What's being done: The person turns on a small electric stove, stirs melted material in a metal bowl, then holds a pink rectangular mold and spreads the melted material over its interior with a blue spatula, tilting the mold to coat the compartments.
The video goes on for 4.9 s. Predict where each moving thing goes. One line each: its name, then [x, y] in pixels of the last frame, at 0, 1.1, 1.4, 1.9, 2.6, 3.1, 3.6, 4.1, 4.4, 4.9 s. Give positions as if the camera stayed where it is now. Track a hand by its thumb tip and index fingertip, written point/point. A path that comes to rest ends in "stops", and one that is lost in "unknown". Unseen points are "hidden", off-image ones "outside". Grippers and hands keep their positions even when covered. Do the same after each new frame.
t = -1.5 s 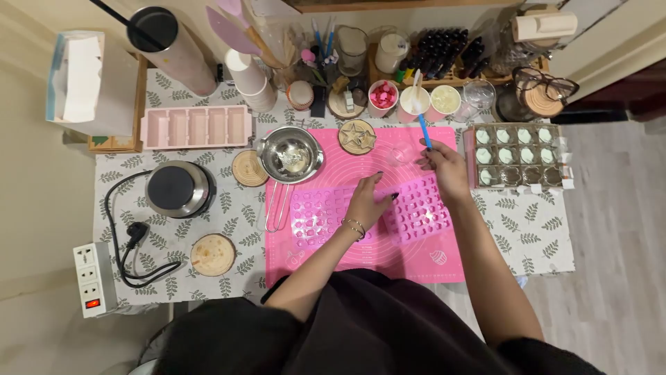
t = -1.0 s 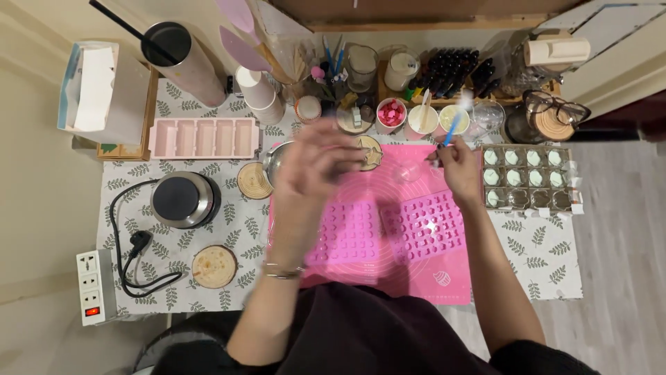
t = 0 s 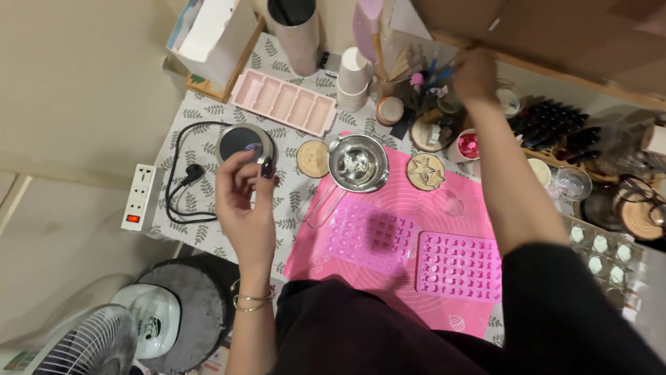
black power plug with cord: [194, 172] [194, 172] [194, 172] [194, 172] [194, 172] [196, 180] [198, 188] [200, 195] [205, 188] [216, 187]
white power strip: [138, 197] [138, 197] [138, 197] [138, 197] [138, 197] [138, 197] [138, 197] [138, 197] [138, 197] [152, 205]
left hand: [273, 172]/[255, 155] [417, 67]/[413, 58] [422, 80]/[423, 73] [352, 143]/[342, 116] outside [28, 108]/[11, 88] [140, 94]/[81, 59] [184, 208]/[175, 196] [189, 204]/[190, 204] [159, 217]/[136, 200]
right hand: [457, 66]/[455, 66] [482, 172]/[461, 169] [478, 186]/[460, 182] [442, 166]/[433, 164] [291, 266]/[277, 231] [136, 299]/[142, 239] [108, 255]/[113, 214] [261, 201]/[283, 193] [204, 194]/[213, 189] [199, 193]/[199, 199]

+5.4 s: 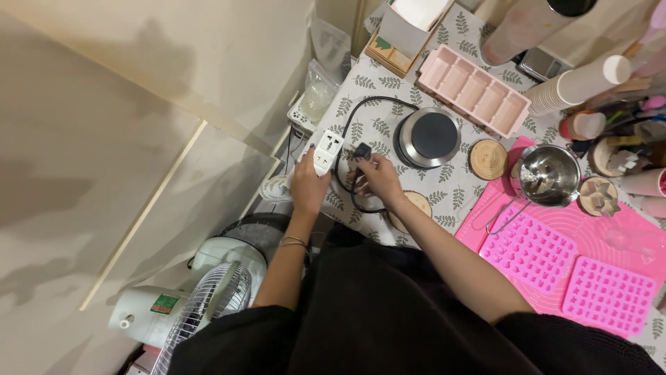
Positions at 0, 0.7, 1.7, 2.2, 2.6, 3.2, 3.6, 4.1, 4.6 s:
small round electric stove: [428, 139] [428, 139] [428, 139] [428, 139] [428, 139] [444, 149] [444, 149] [447, 142] [442, 142]
black power plug with cord: [362, 152] [335, 139] [334, 140] [343, 147] stops
white power strip: [326, 155] [321, 157] [322, 158] [323, 170] stops
left hand: [328, 172]/[312, 148] [323, 171]/[312, 146] [326, 179]/[317, 148] [347, 130]/[341, 105] [398, 157]/[401, 157] [404, 184]/[405, 160] [404, 173]/[406, 161] [407, 173]/[414, 157] [409, 173]/[407, 153]
right hand: [359, 160]/[359, 163] [328, 142]/[331, 158] [326, 140]/[336, 166] [458, 194]/[455, 189] [452, 176]/[447, 166] [444, 184]/[472, 160] [450, 183]/[471, 163] [448, 178]/[473, 156] [448, 175]/[466, 158]

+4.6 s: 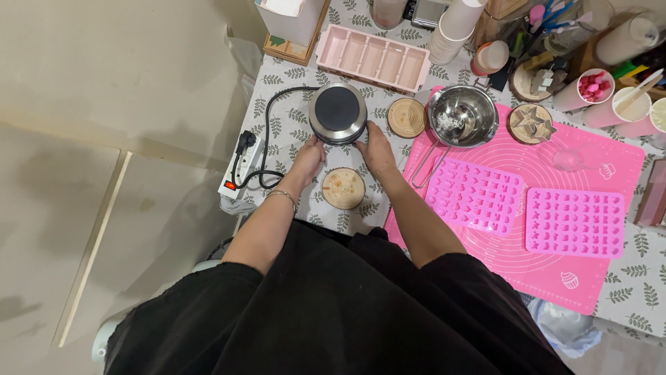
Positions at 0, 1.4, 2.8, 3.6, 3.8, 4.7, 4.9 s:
left hand: [322, 151]/[322, 134] [324, 149]/[321, 136] [320, 152]/[315, 137] [323, 164]/[312, 136] [326, 159]/[313, 143] [315, 140]/[333, 144] [314, 142]/[335, 145]
right hand: [356, 143]/[367, 123] [349, 145]/[364, 123] [350, 151]/[369, 125] [352, 150]/[366, 126] [353, 147]/[368, 122] [421, 172]/[417, 162] [404, 170]/[399, 161]

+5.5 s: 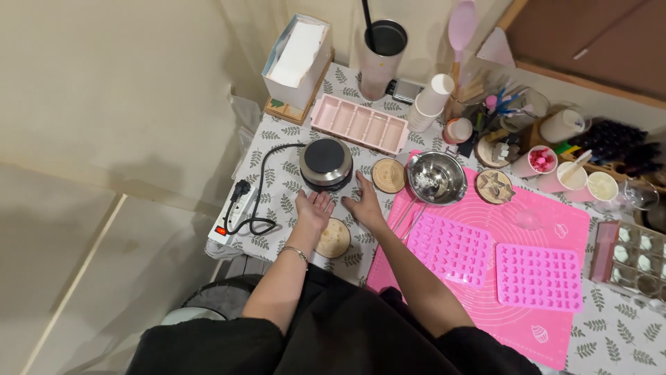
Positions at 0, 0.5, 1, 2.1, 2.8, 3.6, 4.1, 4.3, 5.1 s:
metal melting bowl with wire handle: [436, 178] [436, 178] [436, 178] [436, 178] [439, 170] [329, 155] [328, 160] [328, 163] [345, 150]
small round electric stove: [326, 164] [327, 165] [322, 164] [308, 171] stops
left hand: [301, 190]/[318, 190] [295, 186]/[322, 193] [291, 184]/[321, 192] [293, 182]/[319, 189] [291, 187]/[311, 192] [295, 188]/[316, 190] [293, 192]/[319, 193] [301, 202]/[318, 205] [327, 198]/[328, 209]
right hand: [346, 199]/[358, 172] [337, 195]/[356, 167] [340, 191]/[358, 170] [354, 198]/[363, 182] [414, 196]/[411, 205] [339, 203]/[343, 211] [334, 211]/[336, 218] [336, 215]/[335, 221] [405, 162]/[413, 152]

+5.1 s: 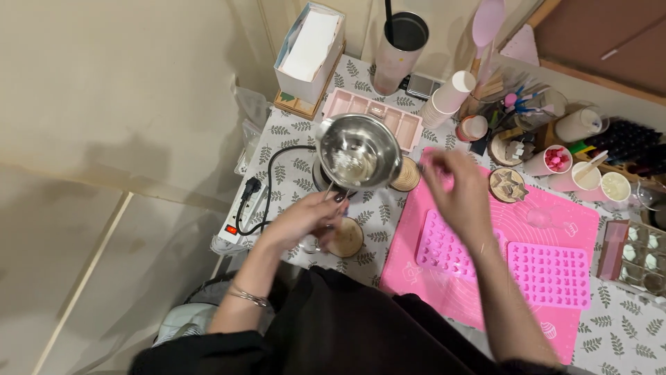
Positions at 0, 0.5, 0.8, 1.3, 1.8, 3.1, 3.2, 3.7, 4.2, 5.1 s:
metal melting bowl with wire handle: [359, 152] [373, 177] [370, 176] [379, 168] [386, 169] [393, 171] [391, 168] [393, 169] [395, 172] [394, 175]
left hand: [339, 201]/[339, 212] [338, 216]/[332, 229] [337, 216]/[332, 228] [350, 209]/[345, 221] [351, 207]/[350, 220] [347, 208]/[344, 221] [348, 207]/[342, 219] [349, 203]/[341, 217] [350, 207]/[348, 219] [350, 209]/[348, 222]
right hand: [421, 167]/[429, 157] [382, 150]/[384, 139] [384, 150]/[385, 138] [397, 154]/[407, 125] [401, 159]/[393, 153] [382, 145]/[396, 121] [395, 147]/[400, 118] [380, 140]/[381, 79] [379, 143]/[376, 77] [372, 141]/[361, 81]

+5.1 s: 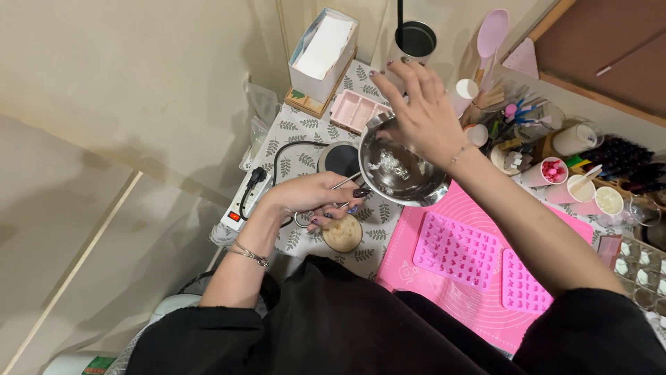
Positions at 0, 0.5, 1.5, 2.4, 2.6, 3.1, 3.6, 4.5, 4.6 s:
metal melting bowl with wire handle: [404, 161] [405, 164] [400, 151] [392, 151] [390, 154] [392, 152] [395, 154] [394, 151] [391, 147]
left hand: [357, 194]/[354, 208] [356, 196]/[353, 208] [363, 202]/[354, 216] [354, 210]/[351, 221] [352, 215]/[349, 222] [349, 215]/[349, 219] [358, 214]/[345, 228] [353, 209]/[343, 226] [350, 210]/[350, 218]
right hand: [382, 134]/[378, 73] [383, 137]/[376, 76] [383, 158]/[368, 138] [354, 197]/[357, 165] [345, 200]/[354, 166] [357, 201]/[363, 176] [346, 194]/[352, 163] [341, 191]/[359, 151] [345, 199]/[364, 154]

